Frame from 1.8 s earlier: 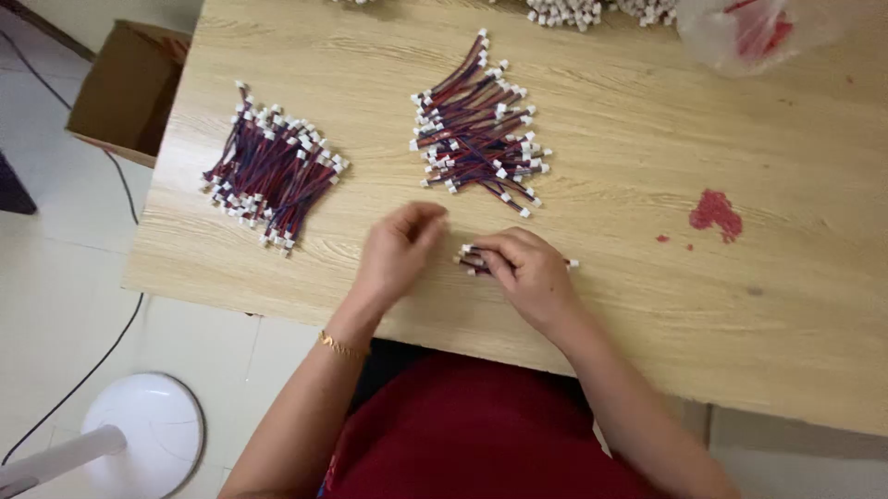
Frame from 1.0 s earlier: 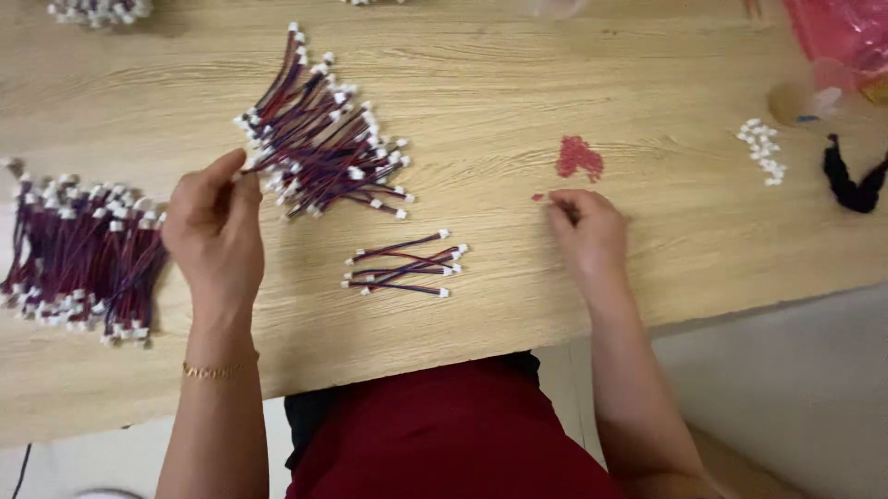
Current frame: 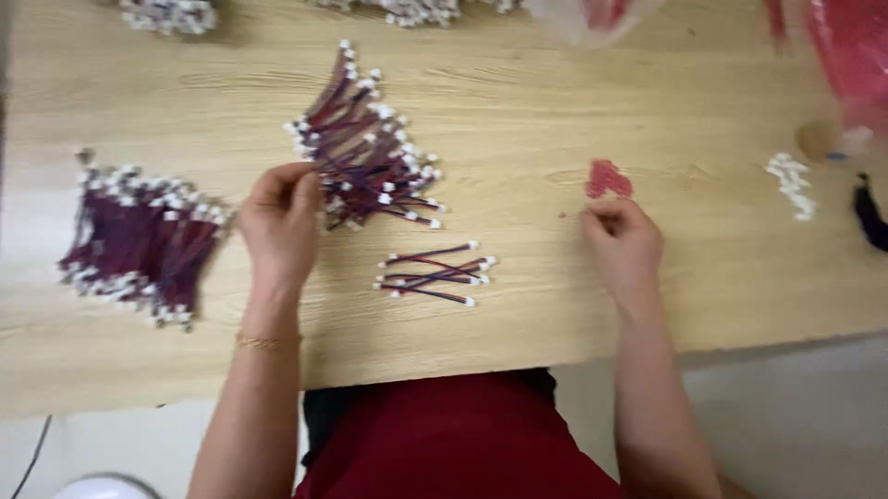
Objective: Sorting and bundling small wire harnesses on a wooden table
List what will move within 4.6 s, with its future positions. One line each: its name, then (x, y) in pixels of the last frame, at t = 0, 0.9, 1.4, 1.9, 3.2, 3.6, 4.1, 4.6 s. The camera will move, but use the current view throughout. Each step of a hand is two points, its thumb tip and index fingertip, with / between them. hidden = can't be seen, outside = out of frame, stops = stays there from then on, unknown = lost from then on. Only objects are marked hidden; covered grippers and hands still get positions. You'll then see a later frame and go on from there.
red and blue wire harness with white connectors: hidden (339, 158) (337, 159) (347, 163) (437, 241) (442, 251) (439, 261) (420, 257)
left hand: (311, 179)/(313, 171) (304, 189)/(309, 195) (288, 186)/(287, 178) (303, 189)/(296, 178) (391, 238)/(385, 215) (402, 250)/(402, 230) (399, 264)/(401, 243) (362, 252)/(358, 237)
right hand: (589, 217)/(593, 209) (590, 206)/(594, 200) (591, 206)/(592, 200) (544, 207)/(550, 193) (399, 246)/(400, 234) (402, 255)/(405, 243) (407, 273)/(402, 260) (407, 259)/(402, 246)

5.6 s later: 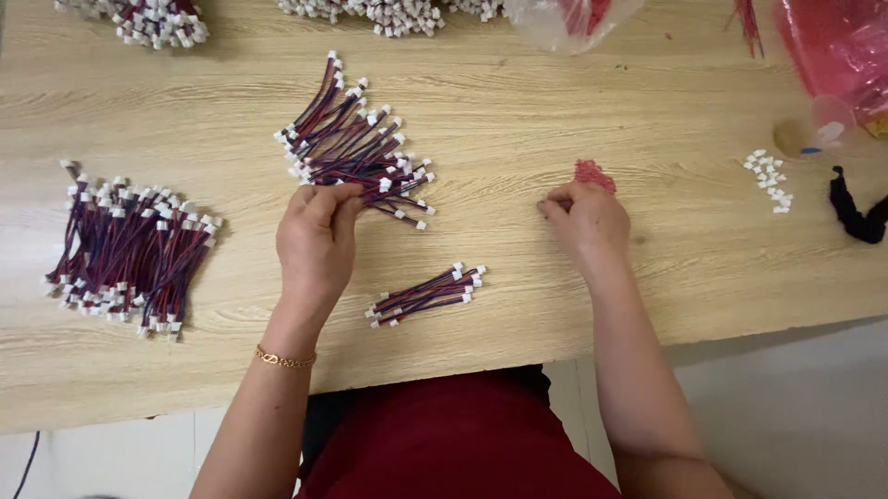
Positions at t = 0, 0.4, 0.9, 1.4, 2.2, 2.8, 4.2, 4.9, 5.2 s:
red and blue wire harness with white connectors: (388, 200) (389, 206) (399, 224) (421, 232) (437, 246) (441, 264) (415, 280) stops
left hand: (355, 199)/(358, 191) (348, 221)/(350, 209) (356, 235)/(355, 224) (369, 239)/(366, 223) (387, 251)/(379, 228) (392, 266)/(385, 237) (326, 197)/(321, 184) (353, 211)/(345, 208) (357, 214)/(350, 208)
right hand: (545, 207)/(551, 204) (547, 203)/(553, 202) (431, 226)/(426, 217) (390, 246)/(382, 235) (391, 257)/(392, 246) (402, 271)/(396, 260) (445, 246)/(454, 242) (490, 229)/(491, 223) (463, 237)/(466, 222)

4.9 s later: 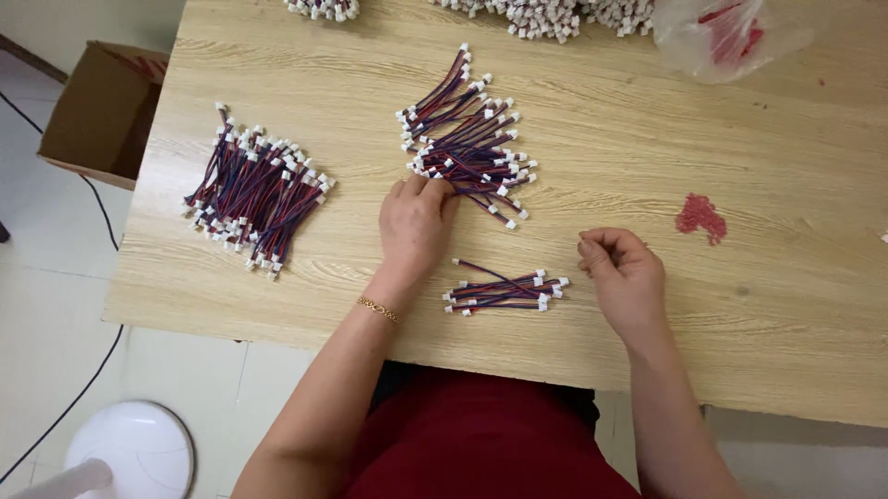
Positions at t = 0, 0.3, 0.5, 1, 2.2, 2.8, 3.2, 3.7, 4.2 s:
red and blue wire harness with white connectors: (479, 191) (485, 193) (486, 201) (495, 210) (519, 258) (493, 263) (489, 248) stops
left hand: (455, 198)/(449, 193) (460, 201)/(456, 194) (467, 208)/(467, 204) (491, 220)/(496, 214) (487, 249)/(484, 227) (465, 260)/(464, 249) (449, 196)/(440, 177) (438, 167)/(434, 157) (450, 155)/(443, 157)
right hand: (586, 244)/(588, 238) (560, 246)/(566, 231) (551, 242)/(558, 230) (542, 249)/(548, 236) (490, 258)/(494, 246) (500, 260)/(492, 246) (646, 241)/(645, 229) (685, 258)/(687, 246) (684, 259)/(684, 250)

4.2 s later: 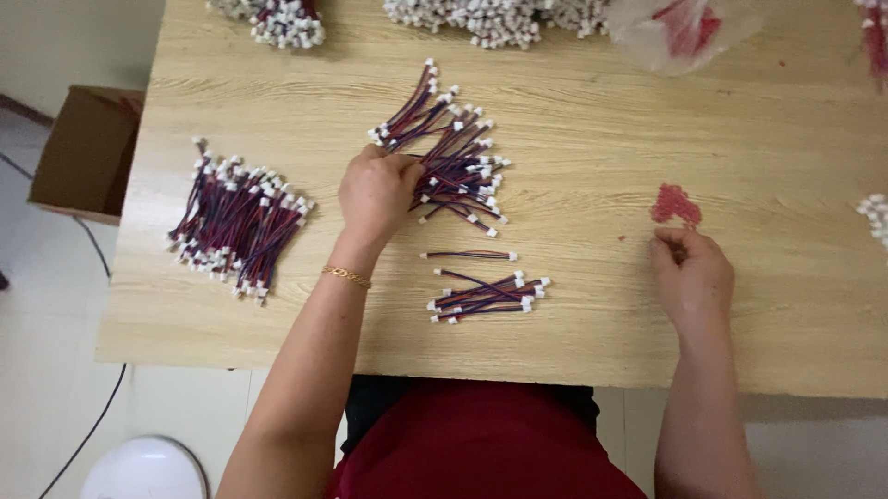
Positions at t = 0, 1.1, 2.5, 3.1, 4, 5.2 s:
red and blue wire harness with white connectors: (447, 161) (416, 182) (479, 229) (499, 246) (504, 252) hidden
left hand: (420, 165)/(414, 167) (372, 206)/(373, 190) (431, 221)/(430, 210) (451, 235)/(451, 217) (402, 210)/(399, 212) (381, 120)/(376, 118)
right hand: (658, 245)/(658, 236) (624, 233)/(629, 225) (442, 231)/(438, 222) (457, 247)/(459, 236) (465, 259)/(464, 252) (689, 247)/(682, 211)

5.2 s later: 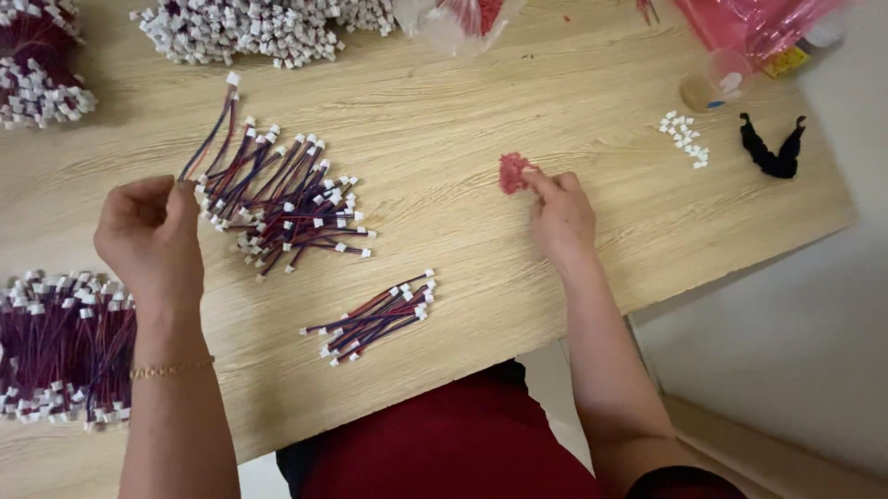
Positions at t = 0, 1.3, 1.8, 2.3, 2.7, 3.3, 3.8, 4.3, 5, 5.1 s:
red and blue wire harness with white connectors: (214, 134) (358, 266) (371, 259) (370, 262) (373, 278) (378, 288) (355, 282) hidden hidden hidden
red and blue wire harness with white connectors: hidden (203, 147) (203, 147) (203, 147) (203, 147) (203, 147) (203, 147) (204, 145) (216, 188) (267, 225)
left hand: (181, 183)/(172, 184) (313, 280)/(312, 269) (319, 281)/(311, 265) (328, 286)/(315, 267) (332, 288)/(322, 268) (329, 299)/(314, 275) (213, 259)/(212, 241) (195, 180)/(179, 169) (179, 210)/(171, 200) (214, 241)/(213, 228)
right hand: (541, 206)/(524, 175) (454, 231)/(454, 229) (344, 283)/(335, 269) (327, 288)/(319, 284) (328, 295)/(328, 286) (339, 305)/(331, 294) (330, 293)/(317, 289) (441, 242)/(429, 231) (504, 230)/(501, 219) (504, 235)/(495, 224)

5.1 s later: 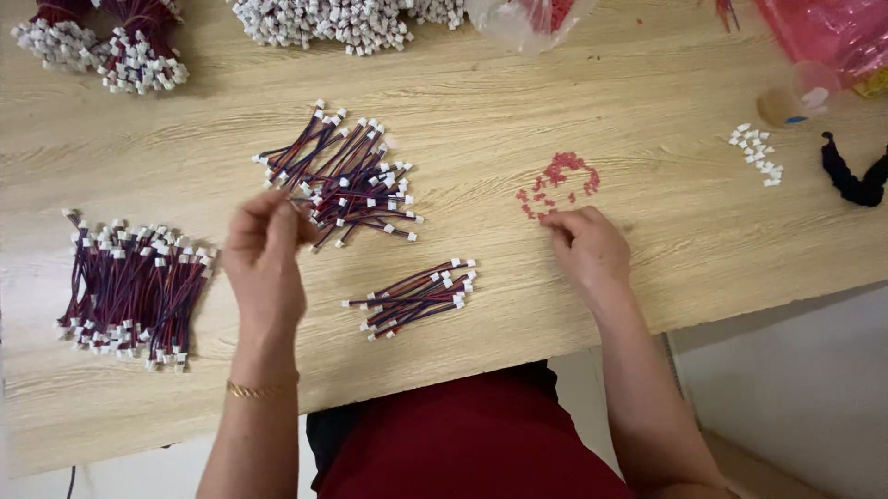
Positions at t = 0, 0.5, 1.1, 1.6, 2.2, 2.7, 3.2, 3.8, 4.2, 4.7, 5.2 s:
red and blue wire harness with white connectors: (337, 193) (392, 238) (422, 250) (420, 266) (418, 275) (425, 292) (403, 287) hidden hidden hidden hidden
red and blue wire harness with white connectors: hidden hidden hidden hidden hidden hidden hidden hidden (301, 147) (299, 153) (401, 214)
left hand: (285, 205)/(286, 194) (356, 262)/(359, 246) (382, 268)/(378, 250) (390, 276)/(377, 252) (390, 274)/(381, 250) (390, 296)/(383, 272) (277, 229)/(275, 214) (275, 181)/(259, 178) (275, 178)/(267, 175) (255, 192)/(245, 181) (346, 245)/(349, 237)
right hand: (553, 234)/(544, 222) (552, 236)/(555, 232) (425, 273)/(420, 253) (389, 276)/(384, 272) (388, 278)/(388, 272) (393, 299)/(385, 291) (377, 297)/(369, 292) (526, 244)/(521, 235) (575, 226)/(570, 216) (567, 237)/(560, 228) (542, 238)/(547, 234)

